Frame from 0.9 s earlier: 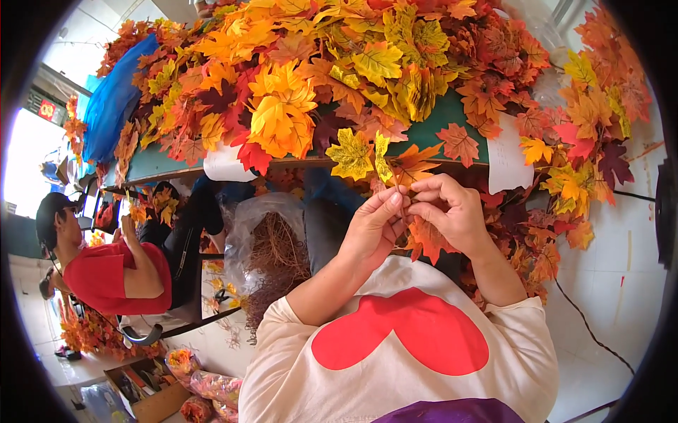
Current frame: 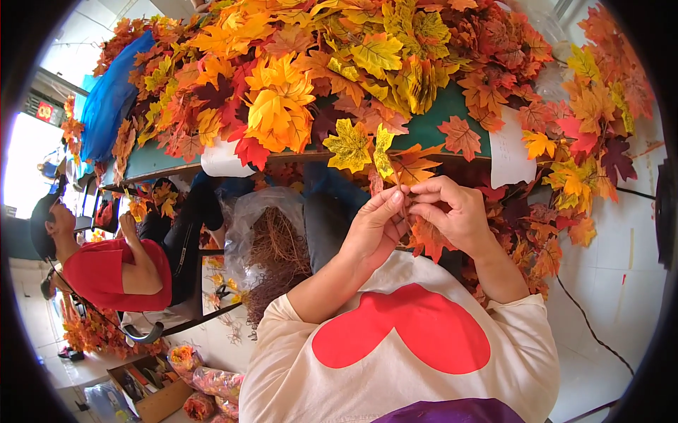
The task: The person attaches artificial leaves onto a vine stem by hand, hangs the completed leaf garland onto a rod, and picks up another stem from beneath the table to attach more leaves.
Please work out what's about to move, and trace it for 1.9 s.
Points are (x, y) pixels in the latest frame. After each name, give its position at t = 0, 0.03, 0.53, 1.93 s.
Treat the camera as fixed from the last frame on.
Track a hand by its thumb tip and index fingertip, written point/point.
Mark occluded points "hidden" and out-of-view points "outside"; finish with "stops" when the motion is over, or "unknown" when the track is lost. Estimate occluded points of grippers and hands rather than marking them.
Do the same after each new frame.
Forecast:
right hand: (417, 209)/(420, 189) (417, 209)/(420, 189) (418, 207)/(419, 191) (405, 202)/(402, 184)

